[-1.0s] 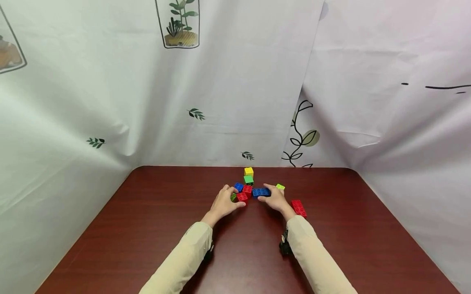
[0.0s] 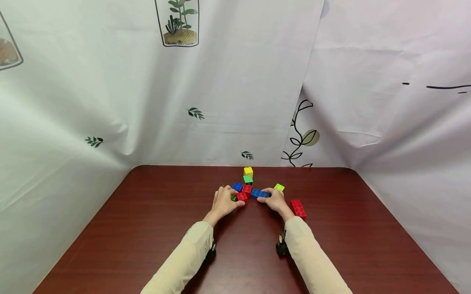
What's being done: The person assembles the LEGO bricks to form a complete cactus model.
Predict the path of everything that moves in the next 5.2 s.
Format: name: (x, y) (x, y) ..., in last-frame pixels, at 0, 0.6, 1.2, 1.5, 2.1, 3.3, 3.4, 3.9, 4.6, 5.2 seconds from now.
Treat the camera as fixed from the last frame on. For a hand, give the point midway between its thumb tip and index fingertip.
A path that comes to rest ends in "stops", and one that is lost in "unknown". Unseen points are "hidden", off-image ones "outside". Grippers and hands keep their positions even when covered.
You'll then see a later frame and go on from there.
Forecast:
small red square LEGO brick: (242, 197) (242, 198) (243, 198) (245, 200) (245, 206) (245, 212) stops
long blue LEGO brick: (261, 194) (260, 186) (257, 181) (255, 183) (253, 192) (250, 203) stops
left hand: (238, 201) (237, 200) (239, 200) (242, 203) (242, 209) stops
right hand: (258, 197) (257, 187) (253, 181) (252, 180) (249, 188) (245, 200) stops

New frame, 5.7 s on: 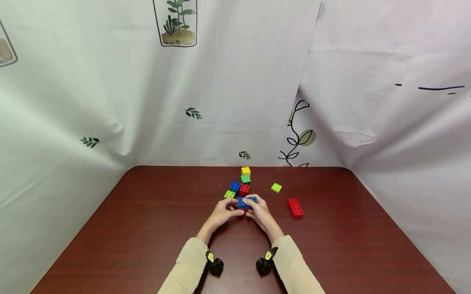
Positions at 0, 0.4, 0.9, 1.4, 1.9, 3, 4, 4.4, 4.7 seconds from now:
left hand: (238, 209) (238, 209) (236, 208) (235, 207) (220, 200) (227, 197) stops

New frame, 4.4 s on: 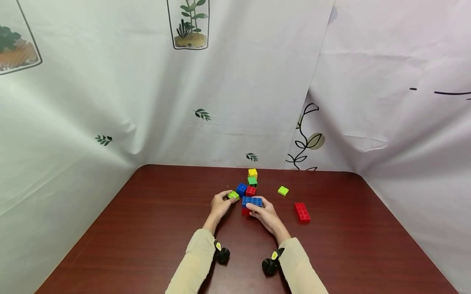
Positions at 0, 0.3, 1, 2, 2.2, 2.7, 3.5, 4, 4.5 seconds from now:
lime green square LEGO brick: (233, 196) (234, 198) (234, 197) (236, 194) (237, 193) (242, 192) (246, 196) stops
left hand: (230, 197) (231, 199) (231, 197) (233, 194) (234, 193) (238, 192) (244, 194) stops

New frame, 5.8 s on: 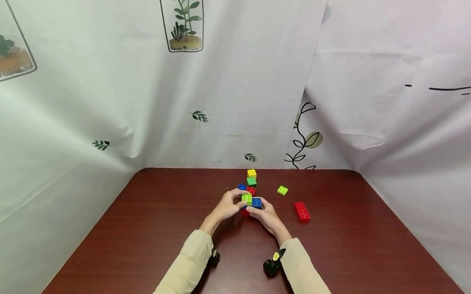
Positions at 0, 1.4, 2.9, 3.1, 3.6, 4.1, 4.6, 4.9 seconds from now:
right hand: (245, 205) (246, 205) (246, 205) (246, 205) (262, 195) (280, 192) (295, 194) (300, 199)

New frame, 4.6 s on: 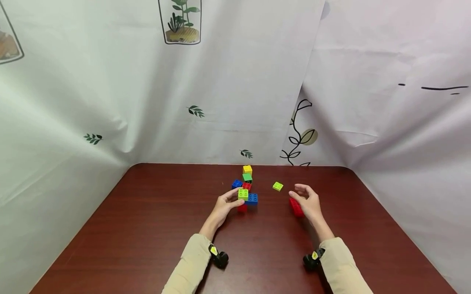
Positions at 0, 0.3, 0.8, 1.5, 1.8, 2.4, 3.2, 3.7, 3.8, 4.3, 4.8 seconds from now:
long red LEGO brick: (297, 207) (297, 207) (296, 205) (296, 203) (296, 203) (294, 201) (288, 194) (280, 190) (278, 190) (270, 188) (258, 188)
right hand: (291, 190) (295, 195) (295, 202) (294, 203) (293, 204) (291, 202) (285, 194) (277, 191) (276, 190) (267, 189) (256, 188)

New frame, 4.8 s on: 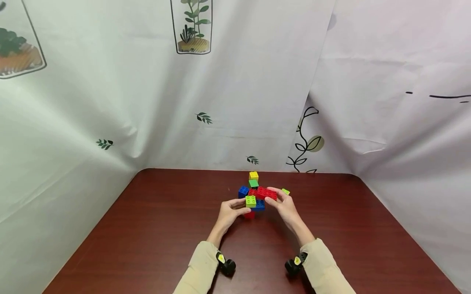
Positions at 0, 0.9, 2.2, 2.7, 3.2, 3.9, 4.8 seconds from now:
long red LEGO brick: (266, 194) (258, 191) (249, 196) stops
right hand: (264, 194) (255, 191) (247, 195) stops

